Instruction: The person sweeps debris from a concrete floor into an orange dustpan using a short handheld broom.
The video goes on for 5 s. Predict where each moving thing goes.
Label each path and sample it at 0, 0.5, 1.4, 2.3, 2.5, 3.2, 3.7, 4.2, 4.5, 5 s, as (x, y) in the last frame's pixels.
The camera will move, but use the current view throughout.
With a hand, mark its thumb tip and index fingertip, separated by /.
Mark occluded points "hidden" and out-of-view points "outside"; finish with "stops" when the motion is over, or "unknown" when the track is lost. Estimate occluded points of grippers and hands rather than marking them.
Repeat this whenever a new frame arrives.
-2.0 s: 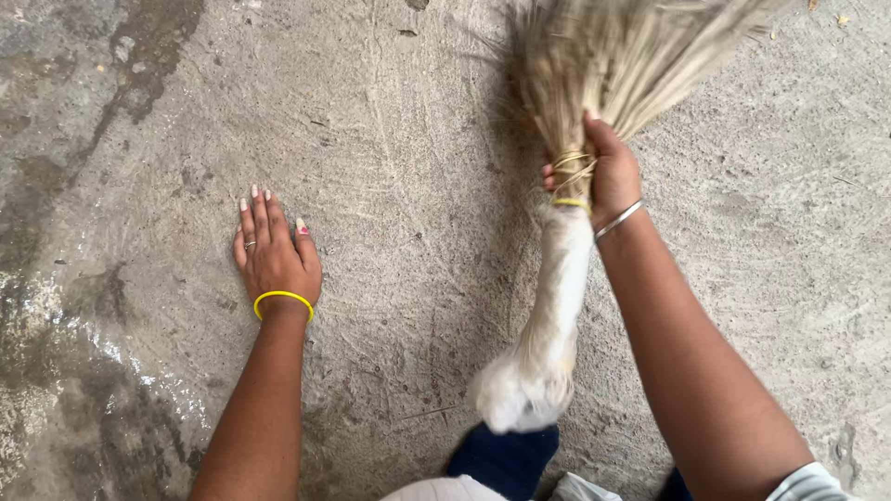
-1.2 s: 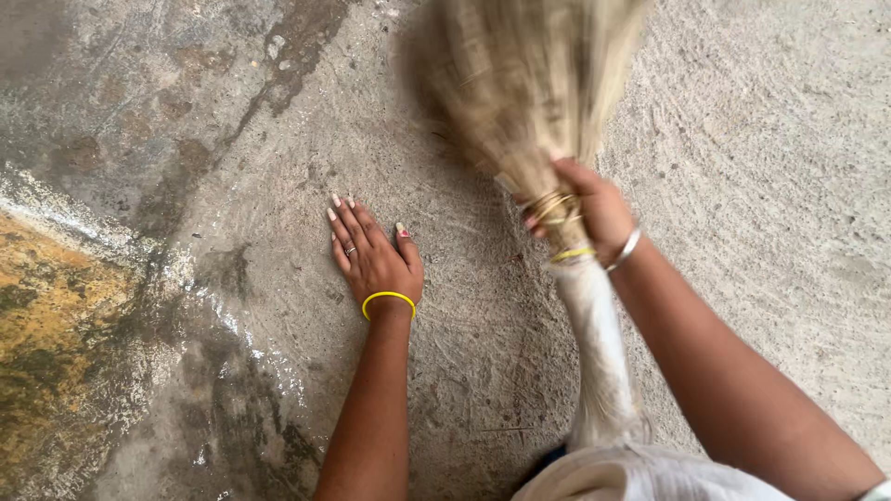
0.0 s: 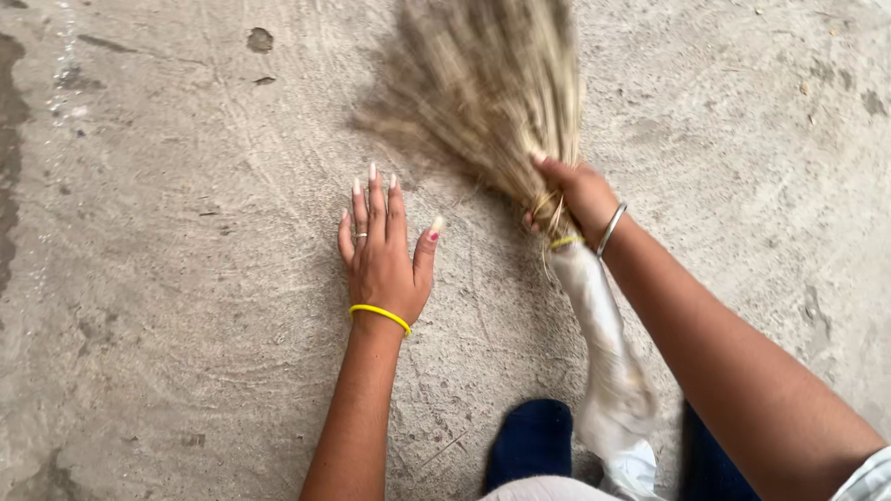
short straw broom with plastic-wrapped handle: (540, 198) (564, 283) (815, 214) (806, 325) (788, 290) (757, 284) (737, 350) (736, 294) (708, 280) (745, 335)
left hand: (434, 225)/(392, 182) (564, 248)/(548, 193) (790, 231)/(795, 144) outside/(858, 187) (859, 256)/(816, 195) (813, 263)/(762, 209) (790, 260)/(775, 203) (799, 243)/(779, 183) (776, 246)/(749, 191) (814, 236)/(783, 181)
right hand: (532, 154)/(527, 172) (565, 262)/(557, 265) (807, 200)/(802, 178) (810, 320)/(767, 317) (790, 284)/(749, 274) (755, 270)/(726, 262) (737, 352)/(704, 326) (719, 272)/(695, 282) (690, 257)/(664, 255) (743, 335)/(697, 321)

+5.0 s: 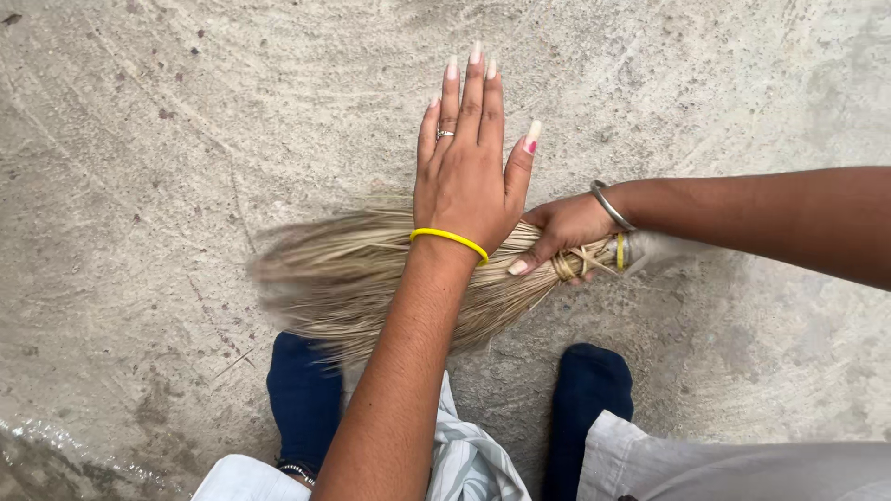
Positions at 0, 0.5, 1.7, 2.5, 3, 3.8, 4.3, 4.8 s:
short straw broom with plastic-wrapped handle: (540, 259) (666, 166) outside (806, 46) (842, 122) outside outside outside
left hand: (526, 134)/(486, 63) (612, 149)/(587, 58) (781, 204)/(803, 98) (831, 90)/(761, 21) (866, 161)/(835, 46) outside outside outside
right hand: (517, 258)/(505, 245) (648, 139)/(628, 163) outside/(888, 77) outside/(822, 8) outside outside outside outside

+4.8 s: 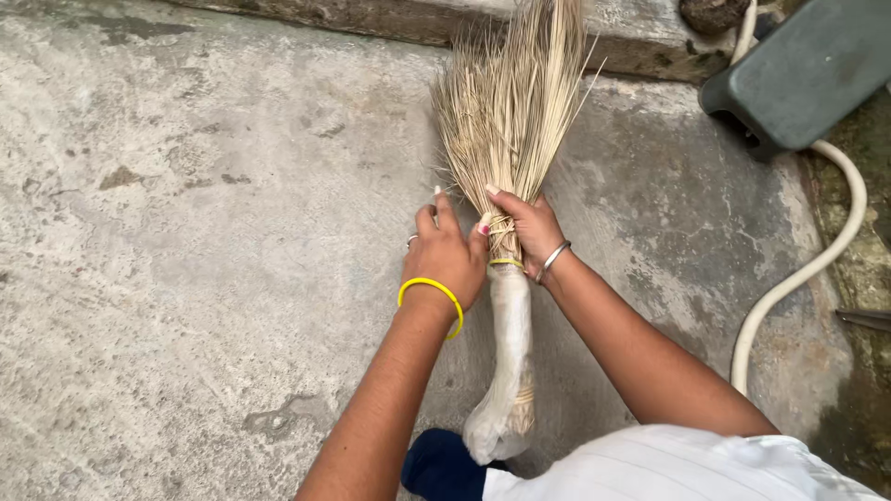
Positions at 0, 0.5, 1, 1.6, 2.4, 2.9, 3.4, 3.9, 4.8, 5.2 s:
short straw broom with plastic-wrapped handle: (503, 216) (729, 258) (564, 240) (552, 188) (560, 271) (658, 314) (614, 254) (486, 251) (435, 181) (622, 218)
left hand: (480, 233)/(433, 196) (637, 204)/(621, 154) (654, 187)/(639, 125) (582, 159)/(563, 105) (613, 183)/(608, 129) (631, 204)/(632, 146) (645, 190)/(645, 129) (614, 183)/(605, 124) (539, 109)/(530, 56) (517, 130)/(522, 87)
right hand: (494, 197)/(490, 195) (707, 265)/(768, 232) (572, 263)/(568, 228) (565, 220)/(552, 169) (558, 298)/(569, 232) (646, 329)/(676, 277) (611, 279)/(627, 220) (476, 262)/(489, 212) (455, 213)/(441, 154) (606, 228)/(631, 180)

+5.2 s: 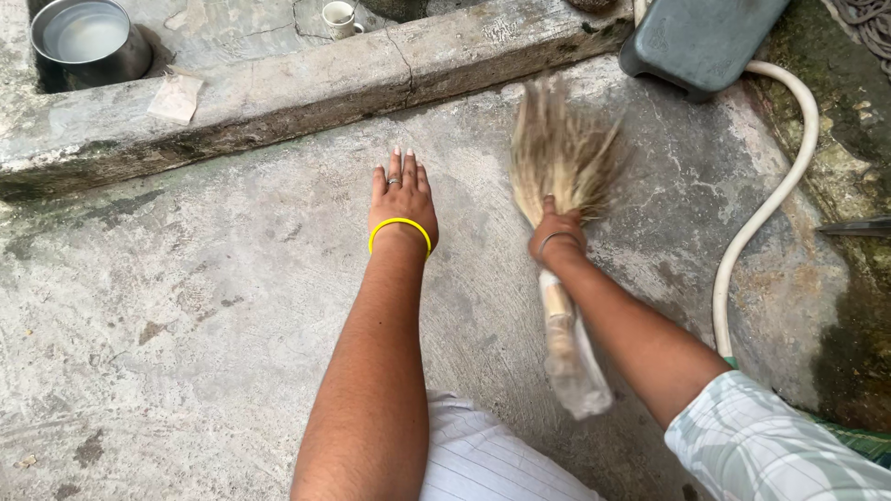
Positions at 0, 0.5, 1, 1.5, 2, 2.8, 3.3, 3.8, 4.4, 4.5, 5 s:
short straw broom with plastic-wrapped handle: (554, 225) (437, 245) (418, 250) (392, 260) (381, 243) (279, 306) (116, 429) (246, 410) (349, 385) (298, 423) (384, 418)
left hand: (422, 200)/(417, 159) (465, 187)/(425, 147) (407, 209)/(369, 182) (400, 191)/(365, 181) (223, 263)/(200, 237) (21, 401)/outside (130, 327)/(97, 288) (142, 330)/(111, 293) (194, 314)/(162, 263) (202, 311)/(171, 260) (352, 292)/(340, 237)
right hand: (541, 240)/(554, 188) (449, 266)/(442, 224) (404, 260)/(411, 235) (400, 288)/(391, 244) (377, 255)/(368, 212) (268, 321)/(264, 251) (108, 461)/(121, 408) (257, 428)/(247, 367) (328, 402)/(367, 344) (294, 454)/(308, 383) (363, 432)/(401, 368)

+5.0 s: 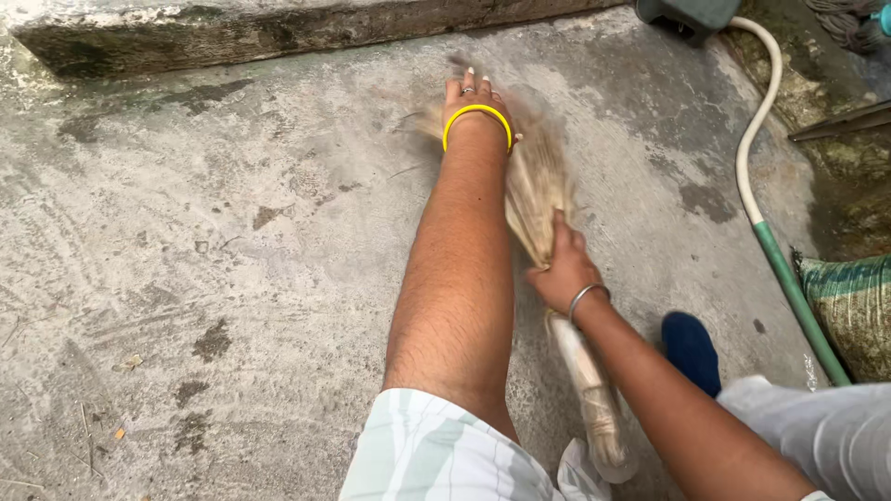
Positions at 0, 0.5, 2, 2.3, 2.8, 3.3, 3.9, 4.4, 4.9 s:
short straw broom with plastic-wrapped handle: (550, 257) (464, 386) (604, 280) (489, 321) (642, 269) (542, 265) (511, 311) (689, 250) (519, 280)
left hand: (516, 137)/(494, 90) (575, 256)/(557, 210) (604, 255)/(601, 202) (610, 246)/(611, 196) (585, 249)/(592, 200) (615, 223)/(613, 173) (565, 218)/(563, 175) (605, 212)/(596, 158) (635, 218)/(620, 170)
right hand: (529, 275)/(563, 207) (470, 420)/(454, 333) (596, 297)/(595, 236) (493, 358)/(471, 292) (627, 285)/(666, 247) (541, 286)/(546, 232) (511, 333)/(514, 268) (664, 251)/(730, 235) (511, 304)/(519, 239)

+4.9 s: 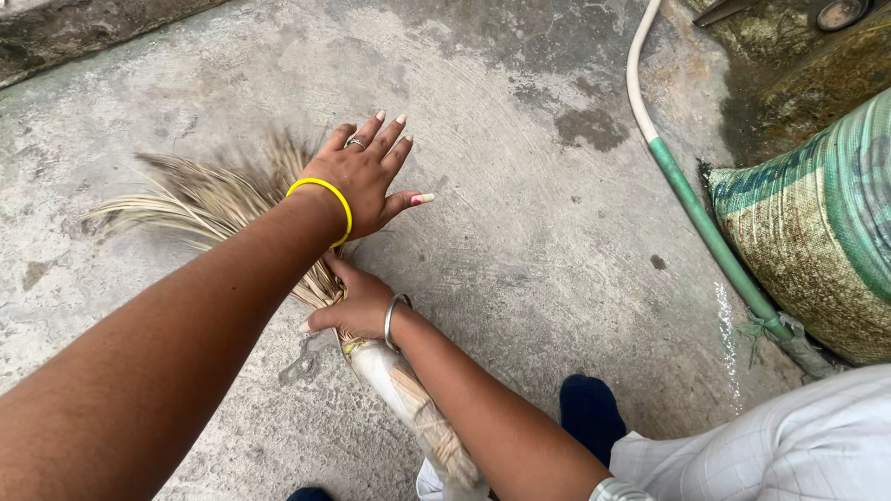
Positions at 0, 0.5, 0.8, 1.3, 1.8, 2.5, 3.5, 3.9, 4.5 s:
short straw broom with plastic-wrapped handle: (327, 289) (509, 234) (298, 336) (451, 216) (206, 326) (93, 300) (202, 309) (200, 367) (23, 482)
left hand: (422, 197)/(408, 139) (383, 221)/(368, 161) (296, 221)/(289, 174) (167, 267)/(131, 225) (168, 316)/(96, 303) (145, 336)/(82, 324) (70, 337)/(103, 320) (199, 332)/(182, 340) (44, 460)/outside
right hand: (313, 321)/(326, 242) (485, 246)/(544, 198) (305, 366)/(297, 279) (423, 231)/(467, 160) (216, 365)/(170, 281) (107, 323)/(52, 261) (194, 346)/(187, 252) (206, 422)/(198, 331) (244, 339)/(246, 314)

